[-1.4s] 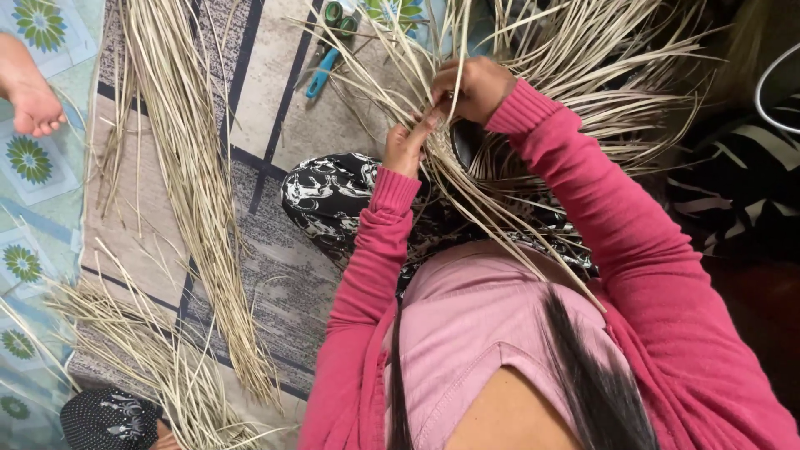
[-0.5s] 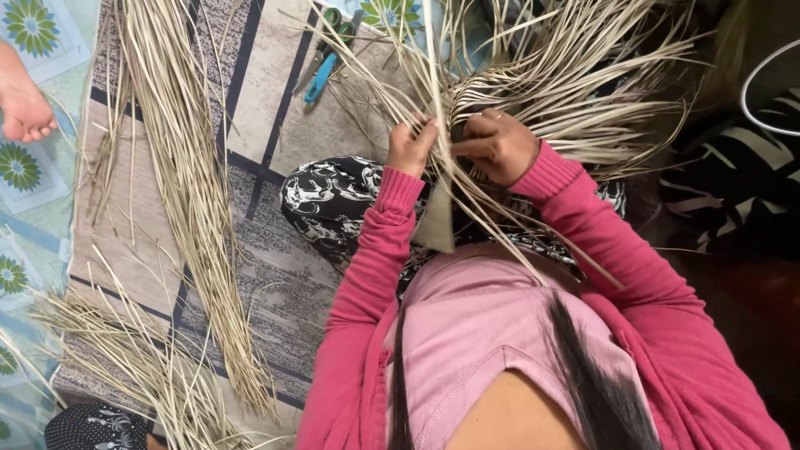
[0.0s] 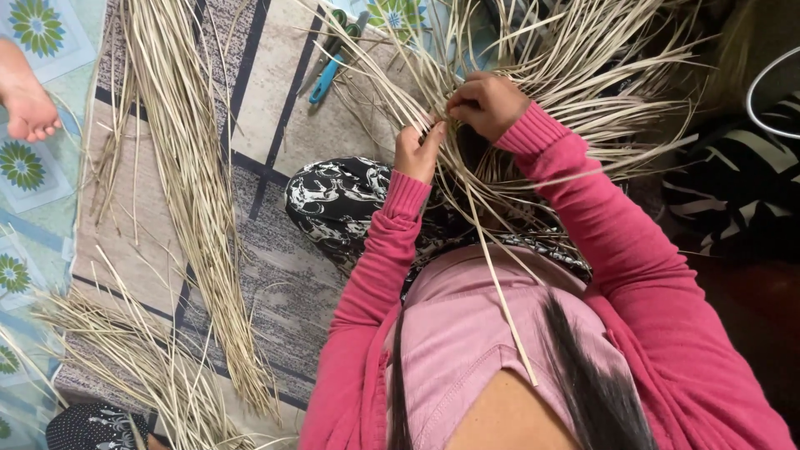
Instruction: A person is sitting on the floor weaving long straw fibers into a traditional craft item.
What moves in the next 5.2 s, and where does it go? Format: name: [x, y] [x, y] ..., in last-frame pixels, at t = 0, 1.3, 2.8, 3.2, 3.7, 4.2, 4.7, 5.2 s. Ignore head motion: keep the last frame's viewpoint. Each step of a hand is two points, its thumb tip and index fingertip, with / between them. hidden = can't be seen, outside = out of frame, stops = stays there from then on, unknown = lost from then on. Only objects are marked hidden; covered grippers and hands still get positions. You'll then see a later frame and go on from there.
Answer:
partly woven straw craft: [515, 87] [514, 83] [517, 96] [517, 93] [490, 93] [498, 89] stops
left hand: [444, 123]/[429, 141] [445, 126]/[428, 140] [451, 130]/[448, 122] [450, 129]/[447, 119] [448, 110]/[441, 117] [433, 116]/[418, 129] [432, 113]/[431, 132] [450, 133]/[443, 129]
right hand: [456, 111]/[455, 111] [450, 110]/[456, 111] [449, 111]/[452, 103] [440, 97]/[450, 91] [466, 151]/[463, 154] [454, 144]/[441, 117] [440, 113]/[445, 114] [439, 111]/[443, 110]

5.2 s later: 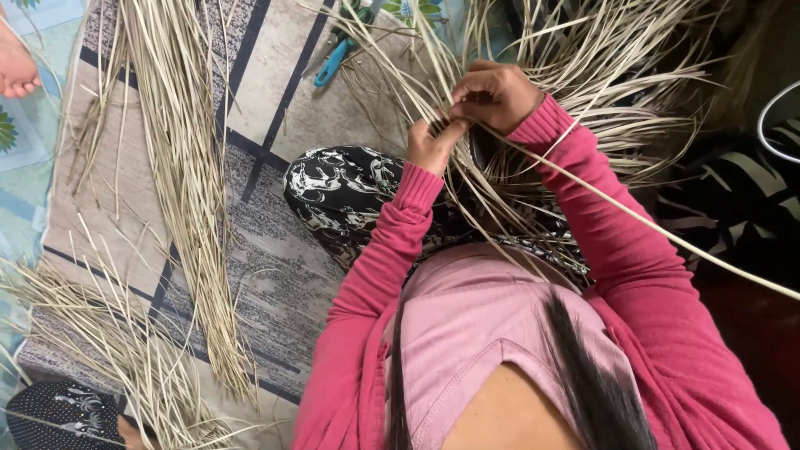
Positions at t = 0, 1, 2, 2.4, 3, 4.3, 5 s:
partly woven straw craft: [522, 87] [516, 93] [519, 89] [523, 84] [519, 91] [513, 107] [531, 87]
left hand: [464, 127]/[457, 123] [456, 116]/[445, 132] [464, 117]/[461, 121] [470, 120]/[465, 111] [470, 117]/[464, 114] [484, 123]/[453, 110] [474, 123]/[465, 117]
right hand: [456, 104]/[461, 103] [462, 149]/[461, 146] [493, 117]/[491, 115] [508, 100]/[510, 103] [509, 117]/[480, 111] unknown

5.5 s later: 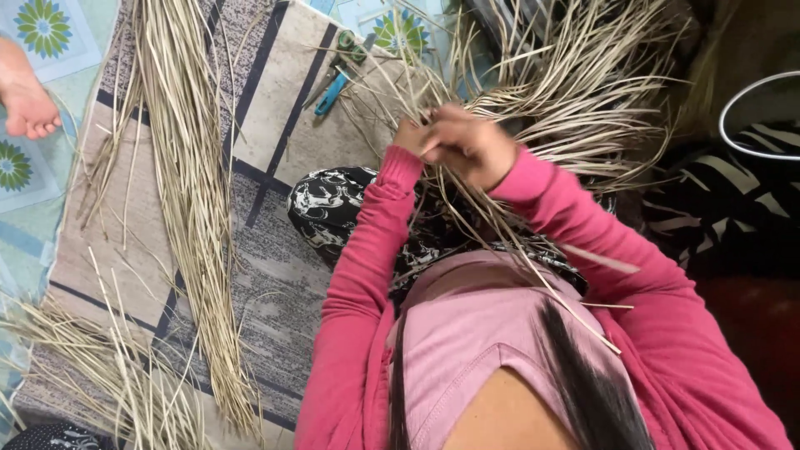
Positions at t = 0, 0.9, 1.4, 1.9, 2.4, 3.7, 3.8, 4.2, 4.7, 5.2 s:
partly woven straw craft: [515, 108] [484, 115] [477, 113] [483, 114] [496, 114] [496, 108] [492, 103] [484, 124] [494, 106] [495, 110]
left hand: [420, 126]/[429, 124] [418, 146]/[410, 145] [418, 151]/[420, 154] [424, 154]/[422, 148] [427, 150]/[425, 149] [433, 156]/[428, 149] [433, 155]/[428, 149] [433, 155]/[424, 156] [423, 155]/[425, 158] [425, 155]/[427, 158]
right hand: [427, 157]/[424, 155] [396, 238]/[383, 220] [396, 178]/[400, 176] [455, 224]/[443, 210] [556, 251]/[547, 241] [456, 162]/[458, 162] [464, 149]/[464, 150] [501, 64]/[474, 109] [433, 153]/[436, 139] [424, 151]/[429, 139]

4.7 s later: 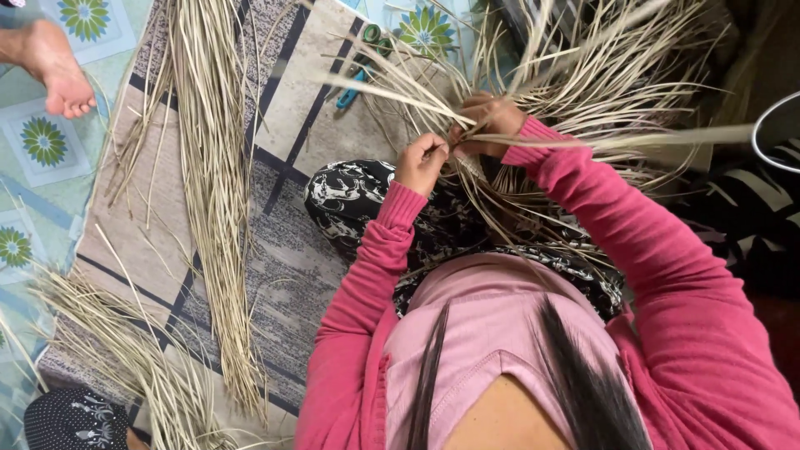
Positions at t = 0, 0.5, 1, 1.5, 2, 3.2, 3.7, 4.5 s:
partly woven straw craft: [519, 103] [520, 106] [520, 113] [521, 120] [520, 125] [522, 115] [510, 119] [516, 116]
right hand: [455, 148]/[458, 134] [446, 145]/[452, 133] [464, 167]/[458, 162] [450, 133]/[450, 120] [452, 138]/[455, 139] [454, 135]/[453, 136] [443, 120]/[445, 117] [456, 128]/[458, 121]

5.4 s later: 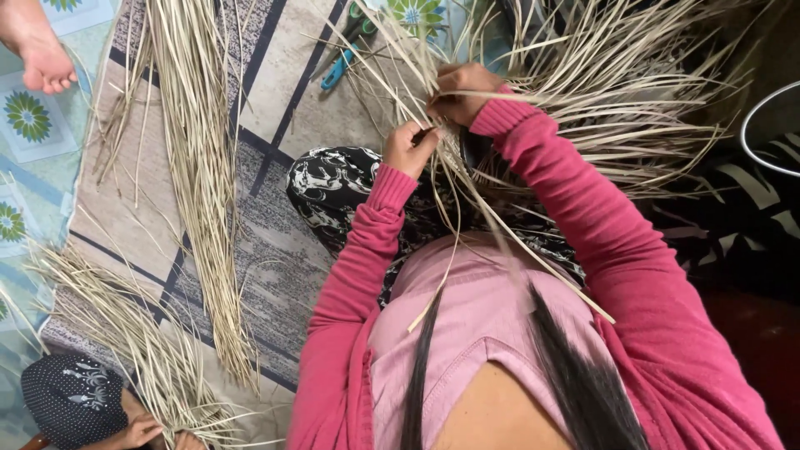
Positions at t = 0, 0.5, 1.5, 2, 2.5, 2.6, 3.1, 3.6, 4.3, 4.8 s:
right hand: [431, 102]/[437, 103] [448, 124]/[456, 121] [456, 120]/[461, 115] [456, 110]/[456, 110] [458, 117]/[463, 112] [456, 115]/[463, 111] [454, 109]/[455, 106] [450, 111]/[442, 101] [456, 126]/[453, 121] [455, 94]/[453, 87]

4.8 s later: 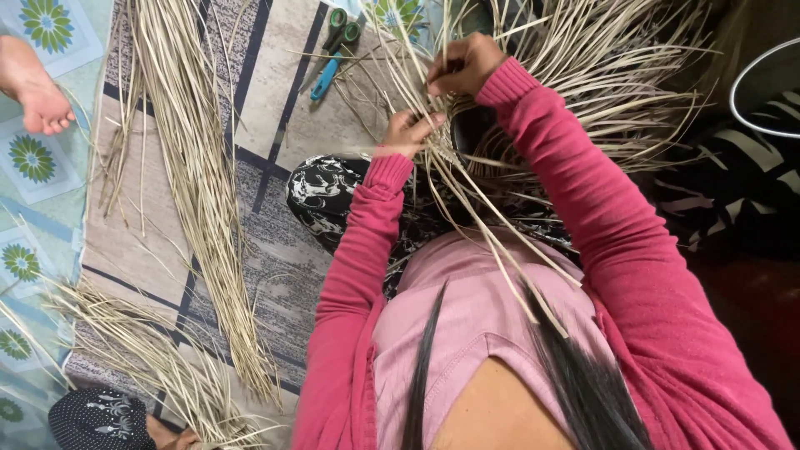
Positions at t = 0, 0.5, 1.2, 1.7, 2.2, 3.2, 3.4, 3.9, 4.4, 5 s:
partly woven straw craft: [505, 98] [507, 95] [510, 92] [508, 86] [515, 85] [502, 106] [497, 99] [499, 93] stops
left hand: [439, 120]/[436, 117] [443, 118]/[443, 109] [436, 112]/[431, 106] [433, 106]/[418, 122] [435, 114]/[430, 124] [431, 126]/[430, 119] [431, 118]/[430, 112] [434, 118]/[431, 115] [432, 114]/[423, 118] [440, 118]/[438, 116]
right hand: [437, 89]/[434, 82] [438, 98]/[441, 96] [446, 96]/[450, 89] [450, 117]/[447, 111] [439, 127]/[441, 124] [459, 94]/[447, 91] [451, 98]/[440, 93] [442, 101]/[444, 94] [442, 108]/[431, 107] [428, 78]/[438, 70]

